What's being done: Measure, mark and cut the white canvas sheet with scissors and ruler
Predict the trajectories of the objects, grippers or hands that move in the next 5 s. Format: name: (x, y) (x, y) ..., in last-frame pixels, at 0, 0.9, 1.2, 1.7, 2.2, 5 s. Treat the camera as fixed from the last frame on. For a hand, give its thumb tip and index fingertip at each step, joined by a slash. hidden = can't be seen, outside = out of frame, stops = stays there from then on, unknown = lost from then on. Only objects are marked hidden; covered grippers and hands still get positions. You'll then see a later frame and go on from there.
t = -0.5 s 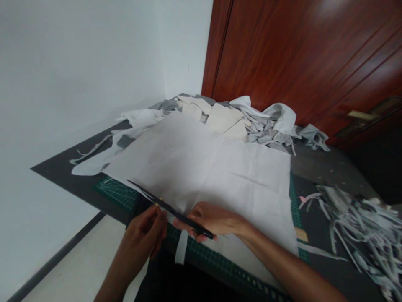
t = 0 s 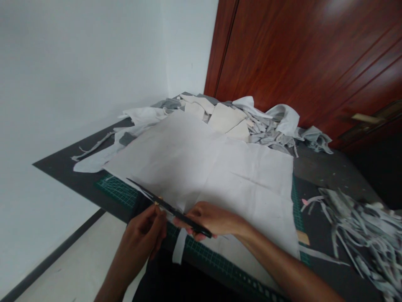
black scissors: (161, 202) (161, 204) (160, 204) (153, 199) (149, 200) (135, 189)
thin white canvas strip: (180, 241) (180, 241) (180, 242) (175, 241) (169, 241) (166, 225)
left hand: (168, 211)/(165, 229) (170, 216)/(166, 232) (170, 217)/(166, 235) (173, 219)/(173, 231) (172, 221)/(169, 237) (172, 240)/(169, 254)
right hand: (173, 226)/(193, 239) (173, 227)/(190, 238) (172, 227)/(192, 238) (158, 222)/(181, 235) (159, 219)/(176, 236) (140, 209)/(164, 219)

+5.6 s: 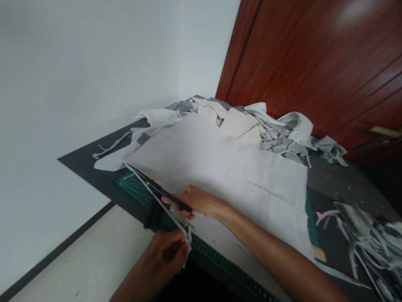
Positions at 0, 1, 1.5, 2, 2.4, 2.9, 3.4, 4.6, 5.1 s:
black scissors: (153, 185) (145, 184) (145, 180) (143, 178) (142, 175) (142, 171) (141, 171) (273, 193) (278, 190)
thin white canvas strip: (179, 226) (175, 233) (177, 229) (179, 230) (180, 232) (181, 234) (212, 272) hidden (327, 232)
left hand: (188, 244)/(182, 260) (188, 248)/(188, 256) (189, 249)/(188, 261) (195, 252)/(189, 268) (194, 253)/(190, 267) (191, 254)/(190, 267) (209, 279)/(204, 299) unknown
right hand: (157, 199)/(176, 211) (138, 201)/(160, 217) (142, 195)/(160, 209) (141, 192)/(157, 205) (135, 189)/(156, 203) (140, 179)/(151, 199) (140, 191)/(152, 199) (291, 214)/(287, 208) outside

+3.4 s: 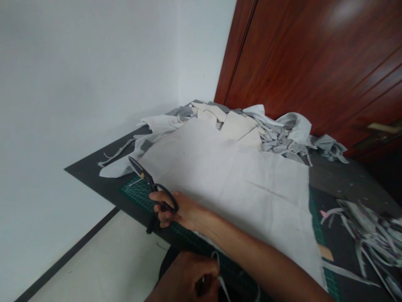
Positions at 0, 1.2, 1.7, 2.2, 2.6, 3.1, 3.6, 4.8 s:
black scissors: (146, 177) (277, 193) (281, 190) (281, 190) (281, 190) (281, 190) (272, 187) (271, 194)
thin white canvas strip: (220, 275) hidden (331, 230) (385, 175) outside hidden hidden hidden
right hand: (147, 196)/(158, 204) (296, 214)/(291, 208) outside outside outside outside (275, 201)/(269, 196) (288, 214)/(292, 211)

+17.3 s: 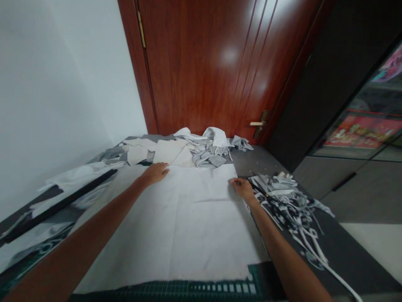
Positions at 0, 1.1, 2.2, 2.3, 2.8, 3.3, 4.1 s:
white canvas sheet: (176, 218) (195, 232) (189, 237) (190, 237) (186, 235) stops
pink tailor's chalk: (233, 182) (228, 174) (200, 179) (200, 178) (200, 180) (202, 187) (204, 198)
left hand: (168, 170)/(168, 169) (201, 177)/(198, 175) (197, 176)/(199, 178) stops
right hand: (232, 181)/(231, 183) (226, 173)/(225, 176) (200, 178)/(201, 179) (200, 178)/(201, 180) (201, 180)/(202, 183) (203, 188)/(203, 187) (204, 200)/(203, 200)

